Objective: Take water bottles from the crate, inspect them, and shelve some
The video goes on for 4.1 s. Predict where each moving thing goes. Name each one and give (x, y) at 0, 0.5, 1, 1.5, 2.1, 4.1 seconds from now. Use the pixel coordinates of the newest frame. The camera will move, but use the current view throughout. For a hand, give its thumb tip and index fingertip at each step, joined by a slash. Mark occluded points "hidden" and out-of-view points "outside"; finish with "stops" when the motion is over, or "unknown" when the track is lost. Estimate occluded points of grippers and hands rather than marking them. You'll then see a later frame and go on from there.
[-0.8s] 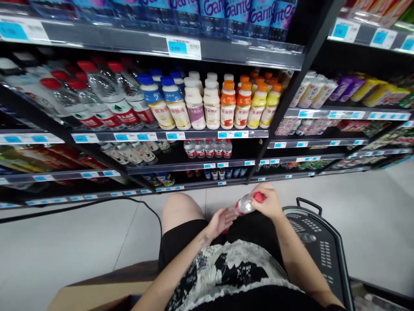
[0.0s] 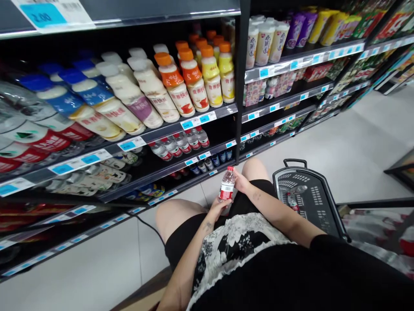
left hand: (232, 199)/(229, 195) (232, 200)/(229, 196) (232, 200)/(229, 195) (231, 200)/(226, 194) (221, 197)/(216, 188) (208, 194)/(220, 194)

